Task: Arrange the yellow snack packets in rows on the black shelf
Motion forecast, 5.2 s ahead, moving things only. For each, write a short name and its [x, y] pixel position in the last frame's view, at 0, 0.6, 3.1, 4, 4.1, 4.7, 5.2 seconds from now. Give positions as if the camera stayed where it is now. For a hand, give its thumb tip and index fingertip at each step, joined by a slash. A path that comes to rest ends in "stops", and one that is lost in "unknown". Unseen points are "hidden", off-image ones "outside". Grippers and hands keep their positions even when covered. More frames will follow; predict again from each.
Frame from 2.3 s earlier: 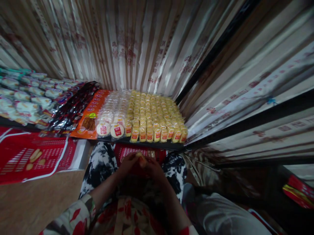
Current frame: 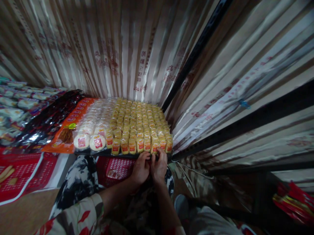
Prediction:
yellow snack packet with red label: hidden hidden hidden [116, 168] [116, 168] [105, 155] [108, 146]
left hand: [146, 164]/[151, 155] [128, 166]/[134, 156] [121, 171]/[124, 168] [110, 172]/[109, 173] [110, 175]/[110, 173] [102, 158]/[102, 154] [105, 148]/[105, 142]

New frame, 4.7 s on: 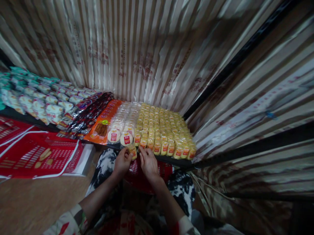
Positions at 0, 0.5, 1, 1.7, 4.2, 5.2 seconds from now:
yellow snack packet with red label: [132, 152] [135, 144] [137, 143] [137, 141] [136, 145] [136, 145]
left hand: [131, 154]/[130, 150] [134, 145]/[133, 140] [136, 144]/[134, 137] [136, 143]/[134, 136] [133, 169]/[136, 162] [137, 170]/[137, 163]
right hand: [142, 154]/[139, 147] [145, 155]/[141, 146] [146, 156]/[141, 145] [145, 155]/[142, 145] [143, 170]/[142, 171] [143, 168]/[143, 162]

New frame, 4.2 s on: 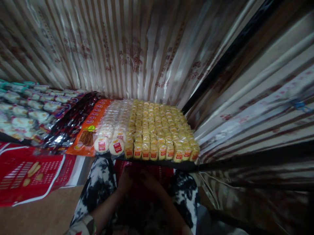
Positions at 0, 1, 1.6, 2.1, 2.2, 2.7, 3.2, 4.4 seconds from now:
yellow snack packet with red label: hidden [135, 176] [146, 173] [158, 174] [164, 175] [189, 169] [192, 161] [188, 159]
left hand: [129, 177]/[133, 167] [130, 183]/[131, 173] [142, 180]/[144, 173] [155, 179]/[156, 169] [159, 178]/[161, 171] [182, 171]/[182, 168] [185, 167]/[186, 161] [131, 165]/[127, 153]
right hand: [140, 178]/[139, 179] [137, 181]/[137, 173] [148, 181]/[149, 170] [162, 181]/[163, 169] [166, 182]/[168, 170] [187, 183]/[188, 174] [188, 175]/[191, 164] [177, 165]/[194, 159]

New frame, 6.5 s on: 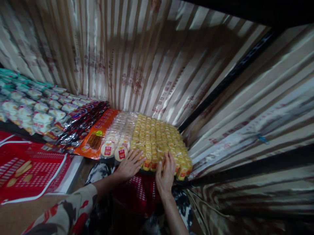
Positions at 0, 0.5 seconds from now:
right hand: [160, 162]/[163, 152] [133, 143]/[133, 138]

